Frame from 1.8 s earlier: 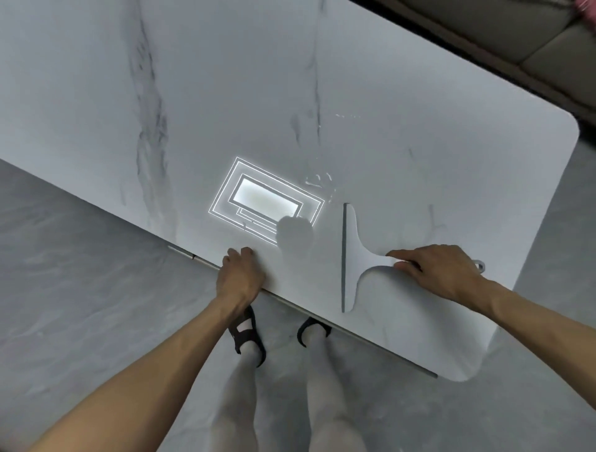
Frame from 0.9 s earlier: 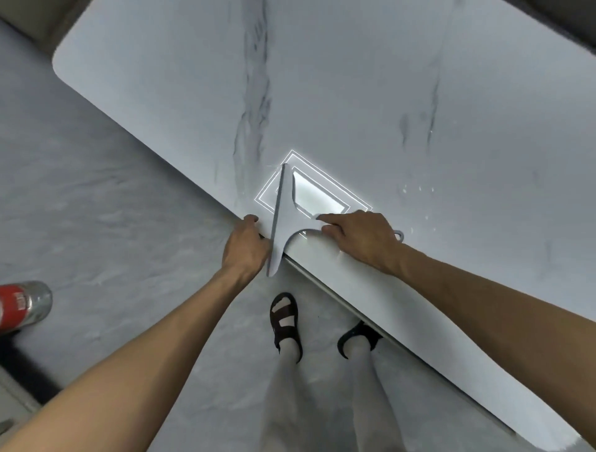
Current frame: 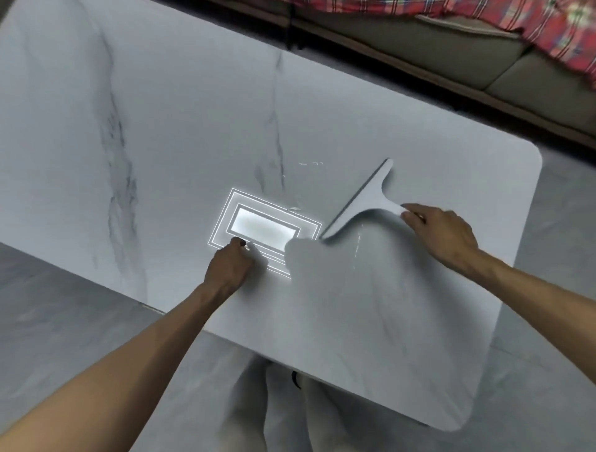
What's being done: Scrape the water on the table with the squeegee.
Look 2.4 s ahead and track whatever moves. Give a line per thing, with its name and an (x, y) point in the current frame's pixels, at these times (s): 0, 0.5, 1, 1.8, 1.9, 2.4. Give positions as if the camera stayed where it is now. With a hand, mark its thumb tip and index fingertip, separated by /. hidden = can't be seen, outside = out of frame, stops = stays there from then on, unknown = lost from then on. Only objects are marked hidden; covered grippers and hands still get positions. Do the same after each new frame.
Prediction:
white squeegee with gray handle: (386, 204) (323, 92) (364, 205) (367, 114) (394, 152) (371, 103)
left hand: (246, 247)/(241, 241) (256, 204)/(248, 194) (264, 190)/(257, 182) unknown
right hand: (405, 206)/(396, 203) (329, 105)/(331, 90) (392, 220)/(379, 197) (385, 137)/(383, 122) (411, 169)/(407, 154) (377, 117)/(378, 102)

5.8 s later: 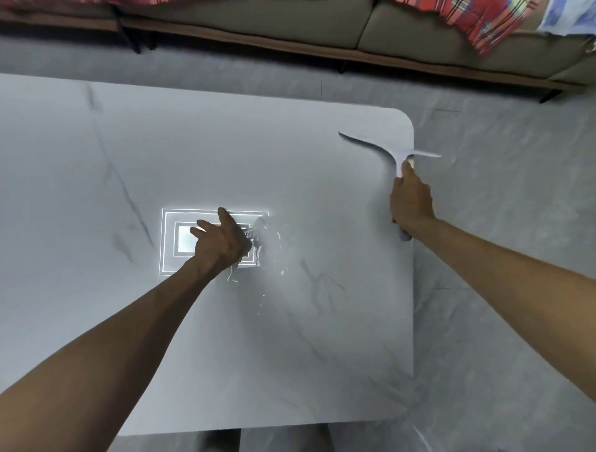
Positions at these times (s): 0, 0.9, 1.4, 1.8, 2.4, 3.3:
white squeegee with gray handle: (400, 158) (282, 200) (294, 237) (239, 228) (298, 350) (341, 360)
right hand: (401, 188)/(402, 172) (295, 225)/(288, 196) (313, 248)/(298, 222) (252, 252)/(248, 227) (316, 365)/(304, 342) (363, 360)/(348, 347)

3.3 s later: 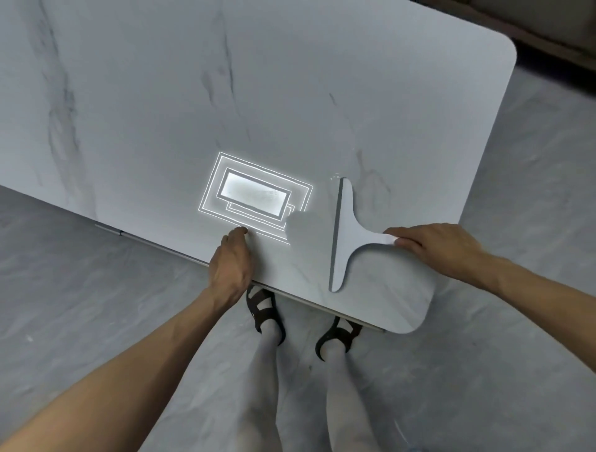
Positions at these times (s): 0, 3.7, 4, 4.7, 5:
white squeegee with gray handle: (372, 238) hidden (479, 129) (308, 184) (377, 254)

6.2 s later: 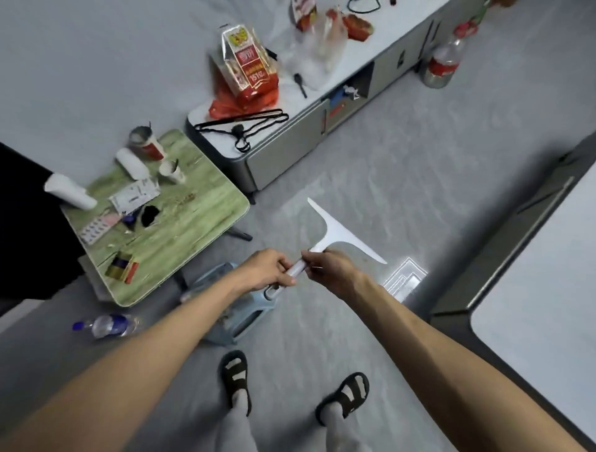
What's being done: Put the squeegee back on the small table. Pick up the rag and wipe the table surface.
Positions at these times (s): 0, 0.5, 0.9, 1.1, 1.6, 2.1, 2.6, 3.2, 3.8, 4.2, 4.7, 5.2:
white squeegee with gray handle: (325, 242) (197, 245) (182, 228) (179, 226) (177, 225) (177, 225) (177, 225) hidden hidden hidden hidden hidden
frayed gray rag: (233, 303) (233, 303) (233, 303) (233, 303) (230, 303) (221, 301) (316, 244) (511, 344) outside outside outside (563, 315)
left hand: (293, 287)/(291, 274) (161, 278)/(160, 269) (155, 252)/(153, 247) (155, 251)/(152, 243) (201, 288)/(198, 278) (211, 285)/(210, 282) (320, 248)/(318, 242) outside/(592, 322) outside outside (530, 297)/(521, 277) (524, 279)/(516, 265)
right hand: (303, 258)/(308, 259) (173, 258)/(169, 258) (163, 239)/(166, 241) (164, 238)/(166, 239) (235, 287)/(239, 276) (237, 284)/(241, 279) (294, 267)/(312, 248) (588, 356)/(579, 349) outside outside outside (582, 301)/(578, 294)

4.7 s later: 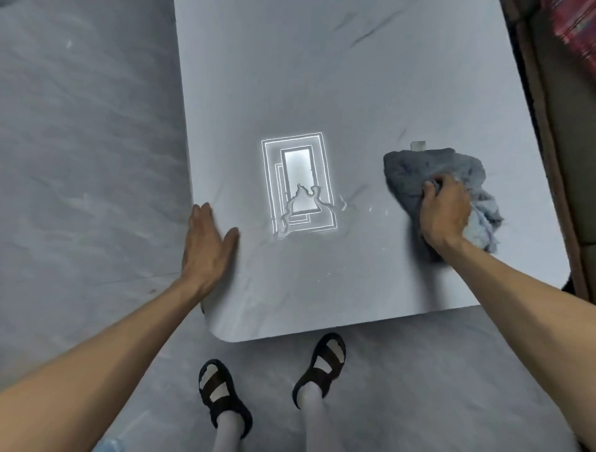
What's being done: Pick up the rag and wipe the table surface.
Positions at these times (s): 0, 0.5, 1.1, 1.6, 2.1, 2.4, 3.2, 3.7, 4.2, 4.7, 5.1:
frayed gray rag: (442, 194) (295, 179) (243, 217) (304, 229) (490, 248) (453, 259) (295, 299) (456, 265) (467, 263) (504, 245) (364, 254)
left hand: (232, 228)/(206, 207) (198, 218)/(182, 201) (203, 227)/(199, 216) (258, 257)/(237, 230) (306, 253)/(288, 241) (270, 244)/(257, 226) (262, 284)/(250, 265) (376, 268)/(360, 248) (406, 268)/(374, 250) (376, 251)/(365, 233) (332, 235)/(315, 216)
right hand: (431, 180)/(431, 180) (277, 171)/(274, 162) (213, 257)/(216, 234) (298, 271)/(297, 254) (467, 240)/(491, 228) (433, 236)/(458, 238) (283, 352)/(270, 323) (440, 297)/(441, 262) (466, 267)/(479, 233) (522, 245)/(568, 247) (352, 261)/(347, 226)

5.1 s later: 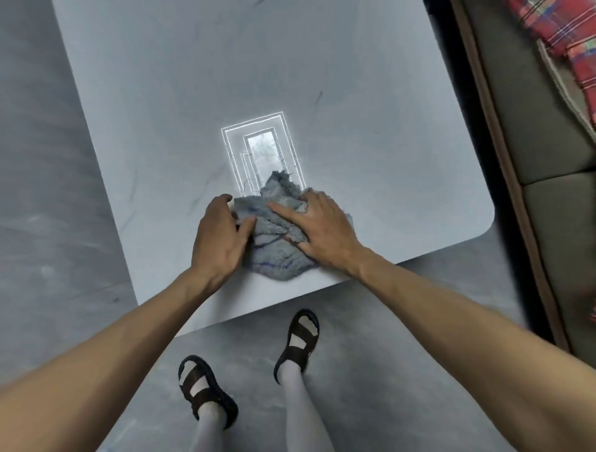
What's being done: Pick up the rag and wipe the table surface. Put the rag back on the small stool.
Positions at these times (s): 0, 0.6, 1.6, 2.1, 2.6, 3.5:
frayed gray rag: (287, 226) (328, 106) (209, 239) outside outside outside
left hand: (251, 212)/(234, 195) (180, 215)/(164, 197) (89, 320)/(89, 306) outside outside outside
right hand: (282, 236)/(269, 200) (337, 108)/(364, 89) (207, 246)/(234, 220) outside/(35, 377) outside outside

